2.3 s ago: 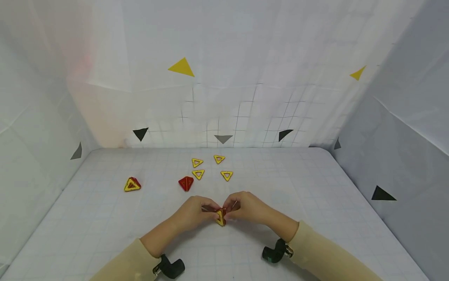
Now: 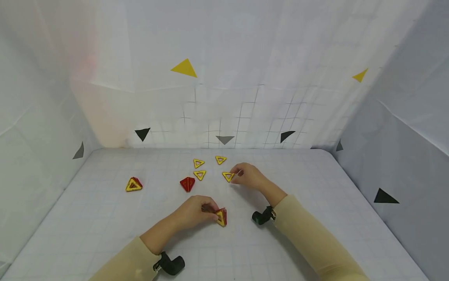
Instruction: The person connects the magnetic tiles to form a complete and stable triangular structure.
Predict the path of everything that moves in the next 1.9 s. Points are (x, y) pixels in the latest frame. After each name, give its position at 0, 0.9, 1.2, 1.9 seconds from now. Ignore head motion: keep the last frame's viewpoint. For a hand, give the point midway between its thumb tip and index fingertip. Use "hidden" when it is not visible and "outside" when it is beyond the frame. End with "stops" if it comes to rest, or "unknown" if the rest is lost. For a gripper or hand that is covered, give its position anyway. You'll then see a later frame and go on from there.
red and yellow magnetic tile pyramid: (221, 217) (221, 211) (222, 201) (228, 186)
yellow and red triangular magnetic tile: (224, 216) (225, 210) (226, 199) hidden
yellow and red triangular magnetic tile: (229, 176) (231, 178) (237, 181) (245, 189)
left hand: (224, 215) (223, 210) (224, 200) (229, 187)
right hand: (235, 179) (234, 180) (240, 183) (248, 191)

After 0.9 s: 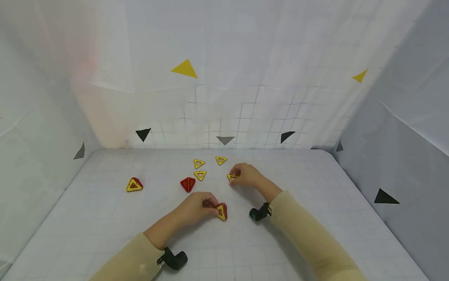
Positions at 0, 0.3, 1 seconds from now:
red and yellow magnetic tile pyramid: (221, 212) (223, 201) (228, 187)
yellow and red triangular magnetic tile: (225, 211) (226, 200) hidden
yellow and red triangular magnetic tile: (232, 178) (237, 181) (246, 189)
left hand: (223, 210) (224, 201) (229, 187)
right hand: (234, 180) (240, 183) (248, 192)

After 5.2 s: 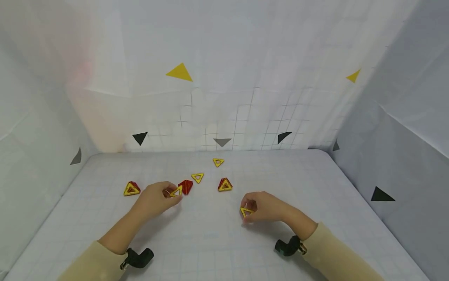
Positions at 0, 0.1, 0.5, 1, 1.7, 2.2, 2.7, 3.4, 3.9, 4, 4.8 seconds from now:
yellow and red triangular magnetic tile: (246, 212) (244, 211) (241, 214) (236, 218) (234, 218) stops
yellow and red triangular magnetic tile: (177, 191) (182, 198) (198, 212) (213, 220) (216, 222) (218, 223) (222, 224) stops
left hand: (184, 195) (189, 201) (206, 215) (222, 224) (222, 225) (223, 225) (226, 226) (227, 225) (228, 225) (228, 225) (224, 215)
right hand: (248, 216) (247, 216) (242, 218) (237, 222) stops

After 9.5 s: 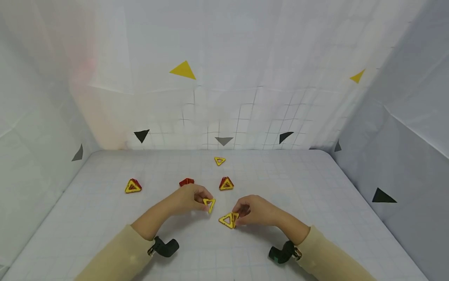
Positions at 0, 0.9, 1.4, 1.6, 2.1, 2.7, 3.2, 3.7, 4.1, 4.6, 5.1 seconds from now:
yellow and red triangular magnetic tile: (210, 205) (210, 221) (217, 223) (216, 220) (219, 220) (222, 219) stops
left hand: (215, 206) (217, 223) (223, 225) (223, 224) (226, 224) (227, 222) (227, 219) stops

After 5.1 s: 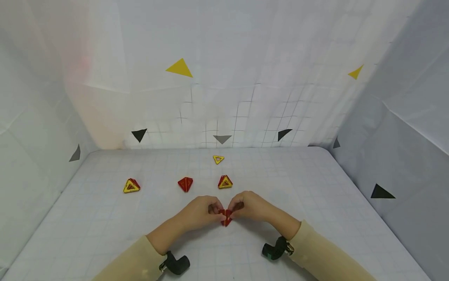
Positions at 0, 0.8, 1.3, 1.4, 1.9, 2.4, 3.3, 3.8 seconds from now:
yellow and red triangular magnetic tile: (229, 217) (226, 217) (224, 217) (223, 217) (223, 217) (222, 217) (220, 220) (217, 222)
right hand: (234, 216) (233, 216) (232, 218) (233, 218) (232, 219) (231, 219) (234, 167) (225, 158)

